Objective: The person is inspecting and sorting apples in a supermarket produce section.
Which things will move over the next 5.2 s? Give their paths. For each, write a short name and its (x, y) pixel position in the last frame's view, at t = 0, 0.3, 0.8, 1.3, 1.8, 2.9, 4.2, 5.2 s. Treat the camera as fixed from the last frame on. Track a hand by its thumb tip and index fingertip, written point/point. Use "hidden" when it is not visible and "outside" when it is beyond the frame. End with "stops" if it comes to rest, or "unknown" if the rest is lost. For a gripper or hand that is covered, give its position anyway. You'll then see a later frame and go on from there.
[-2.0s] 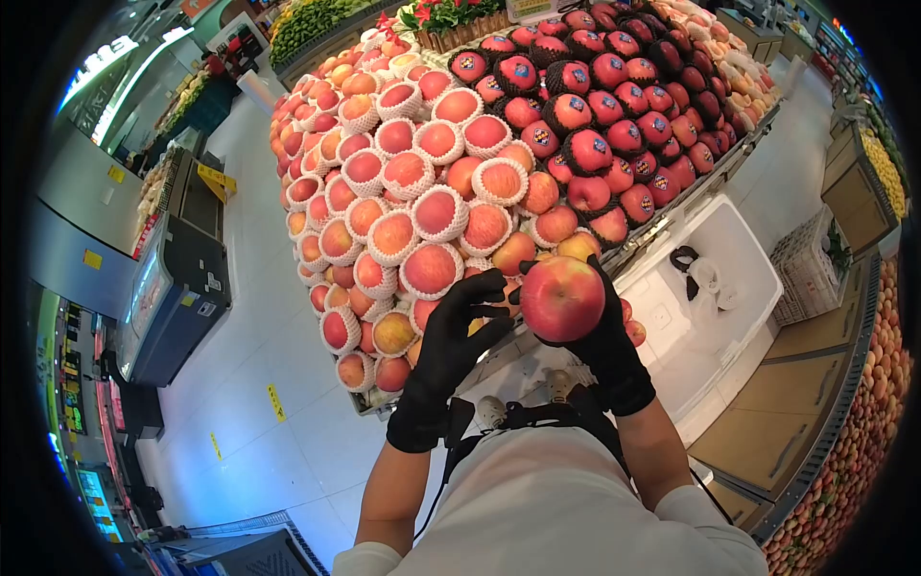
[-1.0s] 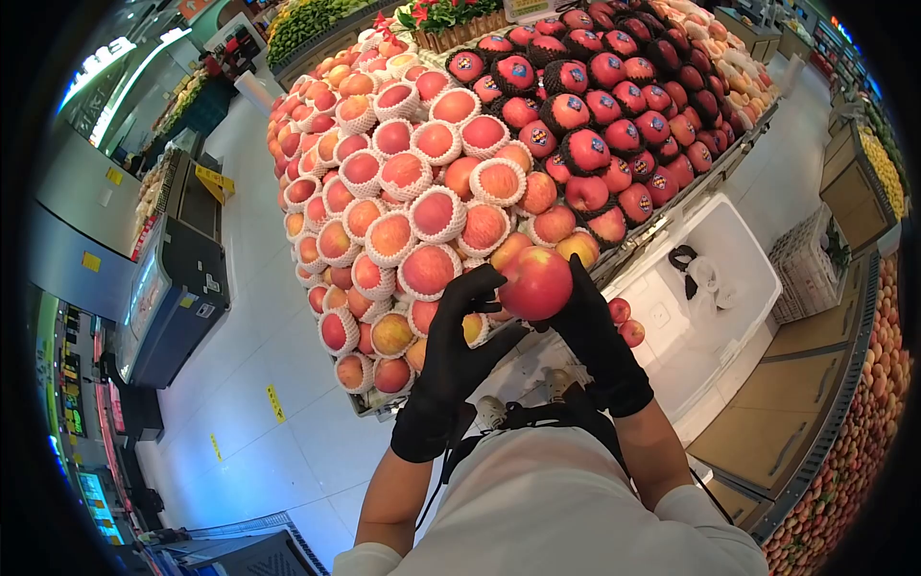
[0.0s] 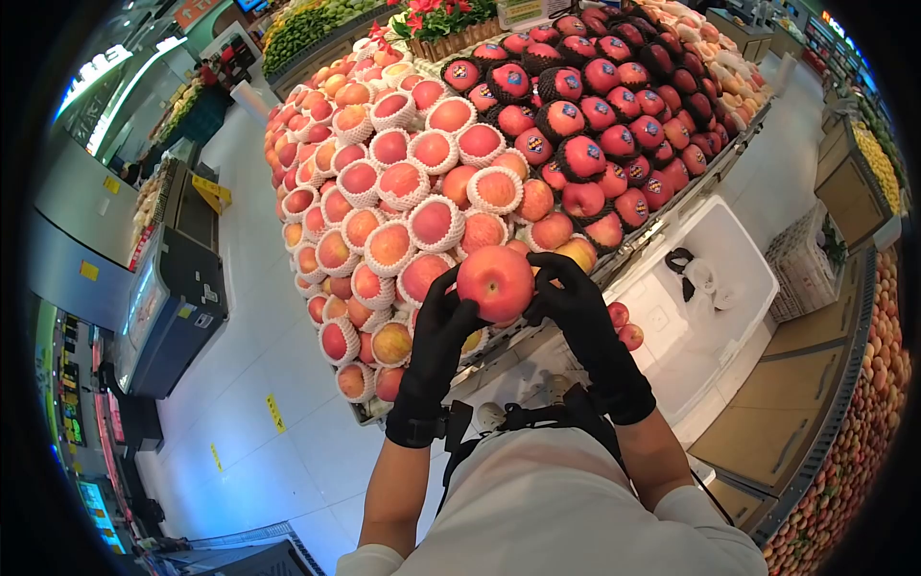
large red apple: (495, 284) (492, 292) (496, 291) (510, 306) (529, 296) (507, 309) (467, 322) (526, 320)
left hand: (470, 298)/(469, 273) (481, 309)/(467, 276) (512, 328)/(467, 269) (529, 346)/(485, 279) (527, 349)/(482, 269) (530, 337)/(482, 275) (507, 349)/(434, 294) (555, 350)/(508, 285)
right hand: (541, 285)/(531, 263) (539, 291)/(530, 271) (535, 302)/(518, 286) (510, 334)/(513, 293) (544, 309)/(545, 259) (520, 324)/(516, 292) (603, 280)/(594, 262) (678, 288)/(671, 287)

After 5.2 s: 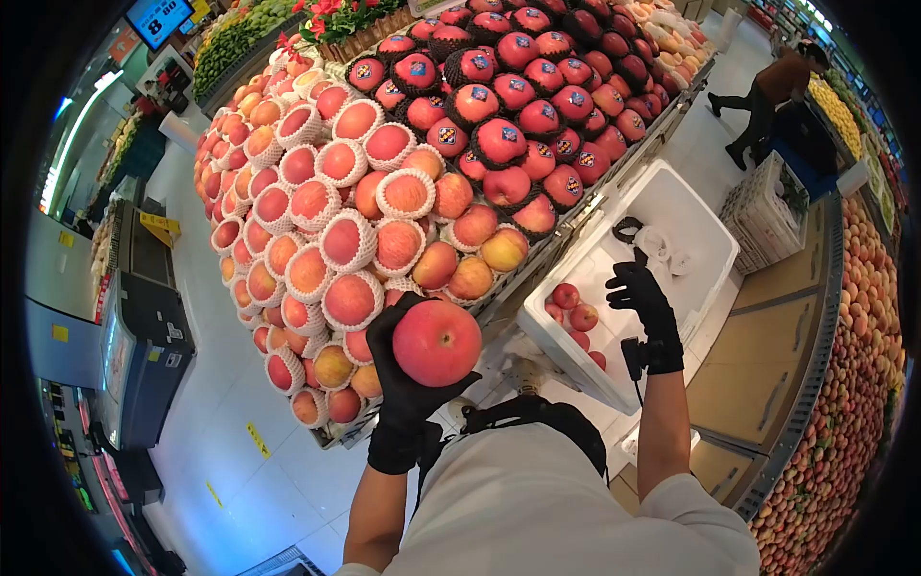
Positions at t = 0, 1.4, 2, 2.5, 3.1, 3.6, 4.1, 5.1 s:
large red apple: (436, 343) (497, 312) (507, 307) (505, 313) (493, 329) (480, 327) (419, 320) (371, 346)
white foam fruit net: (653, 255) (653, 255) (650, 249) (646, 246) (639, 245) (650, 251) (652, 235) (494, 245)
left hand: (477, 368)/(407, 311) (527, 347)/(475, 286) (535, 342)/(486, 281) (536, 345)/(483, 286) (528, 359)/(468, 304) (511, 359)/(460, 300) (453, 350)/(397, 291) (412, 374)/(344, 314)
right hand: (621, 270)/(614, 268) (653, 262)/(661, 263) (666, 241)/(659, 248) (654, 251)/(662, 245) (649, 245)/(655, 243) (653, 255)/(656, 264) (661, 248)/(663, 240) (518, 247)/(514, 236)

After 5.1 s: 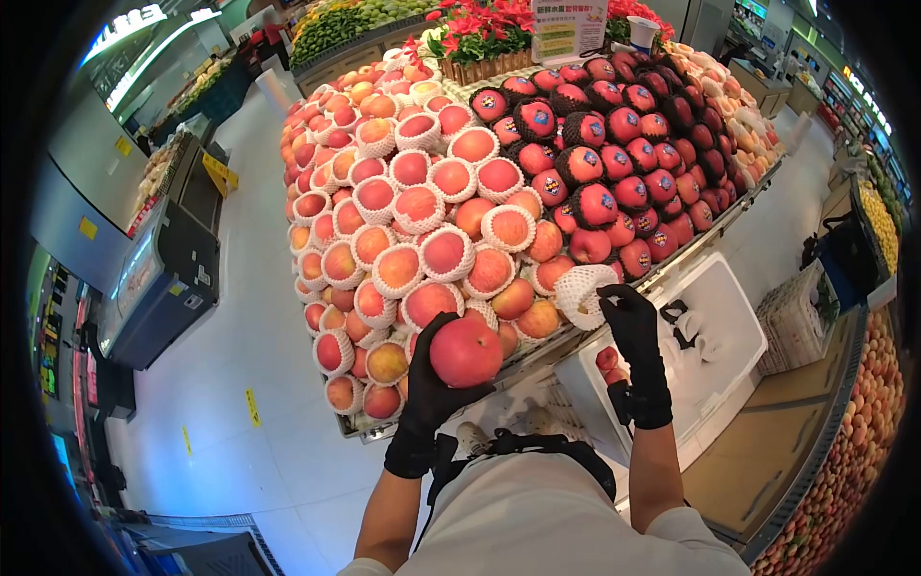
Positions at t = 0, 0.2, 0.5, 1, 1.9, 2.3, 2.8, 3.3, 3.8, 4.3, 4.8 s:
large red apple: (465, 353) (470, 354) (476, 359) (491, 373) (462, 336) (479, 331) (495, 322) (497, 323) (516, 305) (476, 325) (449, 332)
white foam fruit net: (584, 295) (563, 289) (532, 287) (488, 306) (463, 307) (470, 297) (470, 294) (477, 289) (495, 292) (457, 309) (443, 313)
left hand: (494, 386)/(448, 318) (497, 392)/(454, 322) (502, 399)/(467, 321) (508, 411)/(490, 329) (487, 359)/(450, 312) (459, 334)/(454, 314) (457, 333)/(456, 299) (459, 341)/(473, 293) (465, 336)/(447, 287) (486, 365)/(454, 297) (443, 358)/(411, 299)
right hand: (602, 302)/(601, 292) (581, 305)/(582, 277) (555, 304)/(548, 271) (522, 327)/(494, 296) (483, 368)/(492, 306) (470, 375)/(499, 290) (503, 346)/(509, 287) (487, 344)/(513, 278) (496, 336)/(539, 267) (457, 365)/(497, 280) (482, 328)/(483, 306)

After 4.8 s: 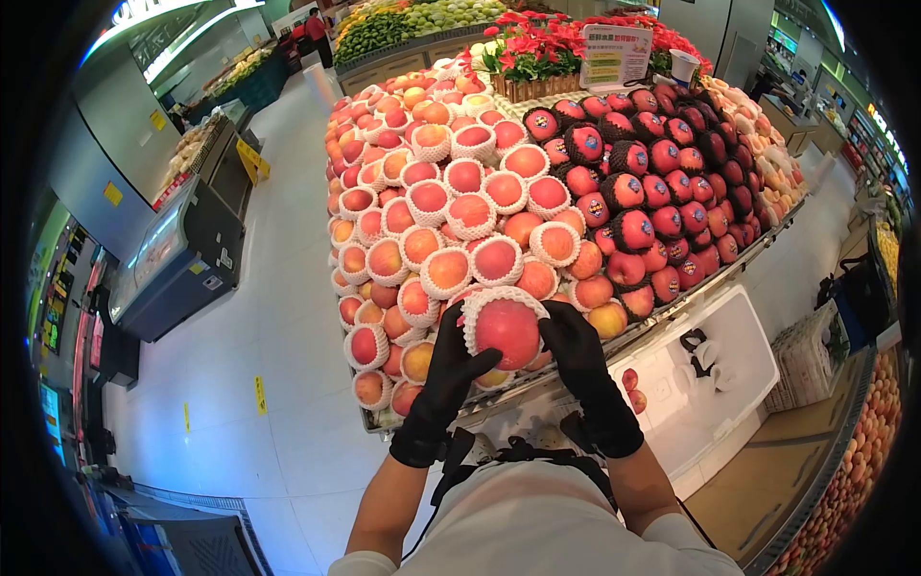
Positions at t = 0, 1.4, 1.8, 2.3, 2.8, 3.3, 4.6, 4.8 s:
large red apple: (507, 331) (407, 359) (396, 346) (402, 341) (417, 351) (421, 353) (419, 366) (419, 354)
white foam fruit net: (501, 314) (403, 342) (395, 342) (402, 346) (417, 335) (415, 340) (419, 366) (419, 364)
left hand: (503, 354)/(473, 297) (412, 388)/(392, 324) (387, 356)/(390, 318) (367, 348)/(396, 327) (377, 352)/(397, 330) (379, 360)/(401, 344) (384, 366)/(416, 347) (375, 365)/(400, 335)
right hand: (537, 331)/(538, 311) (434, 339)/(431, 320) (426, 356)/(438, 309) (397, 377)/(426, 307) (452, 328)/(437, 328) (454, 330)/(444, 326) (450, 368)/(437, 331) (454, 366)/(451, 324)

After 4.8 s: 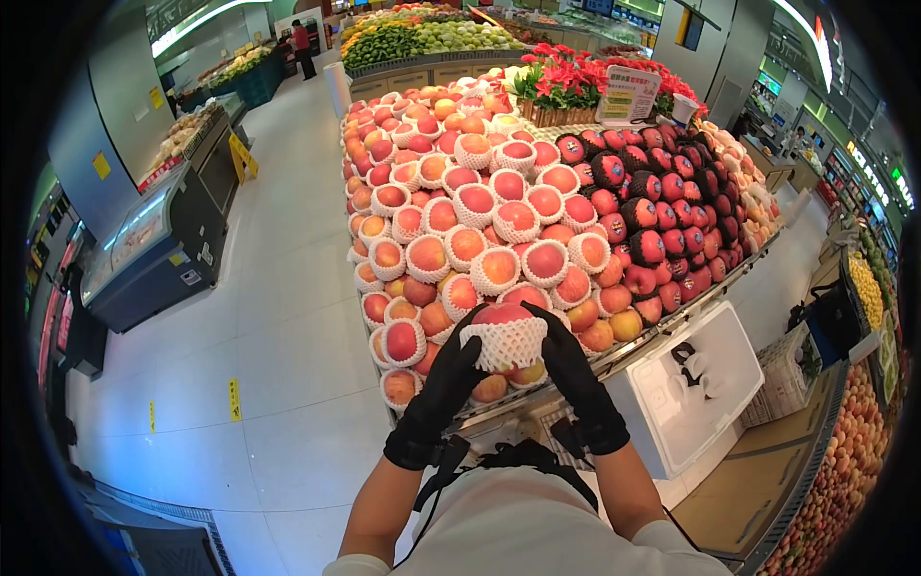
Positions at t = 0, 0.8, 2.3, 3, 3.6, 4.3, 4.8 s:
large red apple: (504, 334) (501, 359) (439, 262) (415, 174) (426, 175) (404, 182) (398, 184)
white foam fruit net: (504, 344) (515, 364) (456, 260) (423, 170) (430, 171) (407, 179) (399, 185)
left hand: (476, 339)/(488, 314) (508, 394)/(495, 330) (465, 277)/(429, 247) (433, 182)/(398, 168) (444, 188)/(404, 165) (426, 182)/(391, 175) (427, 237)/(402, 228)
right hand: (531, 348)/(526, 309) (514, 387)/(518, 319) (532, 340)/(533, 310) (536, 299)/(538, 276) (536, 293)/(538, 272) (539, 298)/(540, 274) (548, 328)/(551, 303)

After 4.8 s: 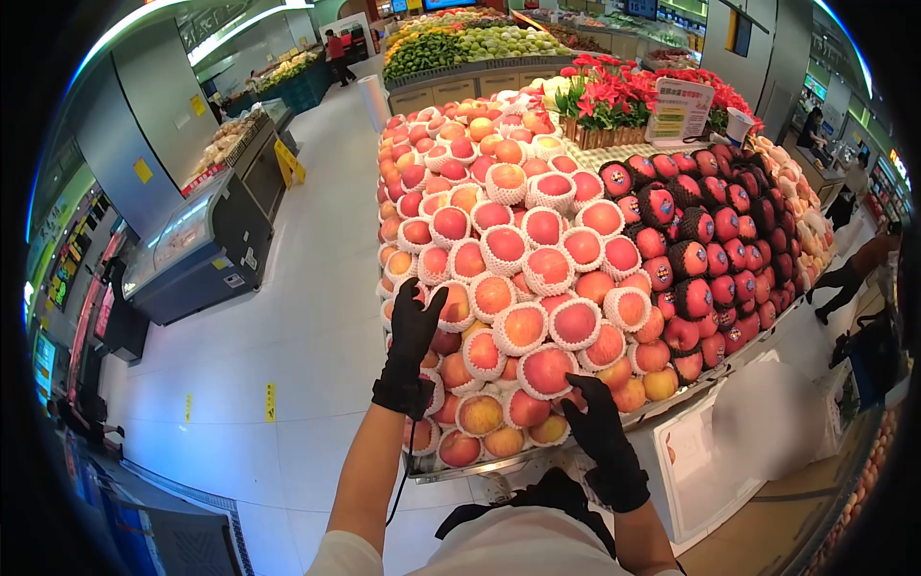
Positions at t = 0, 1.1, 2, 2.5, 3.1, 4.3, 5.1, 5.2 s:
left hand: (444, 294)/(419, 280) (435, 436)/(421, 418) (459, 434)/(451, 413) (547, 445)/(549, 428) (617, 438)/(621, 423) (670, 432)/(674, 418) stops
right hand: (564, 406)/(571, 379) (580, 434)/(588, 412) (621, 459)/(637, 438) (667, 487)/(668, 487) (689, 478)/(689, 477) (719, 459)/(725, 453) (732, 434)/(740, 432) (733, 433)/(741, 436)

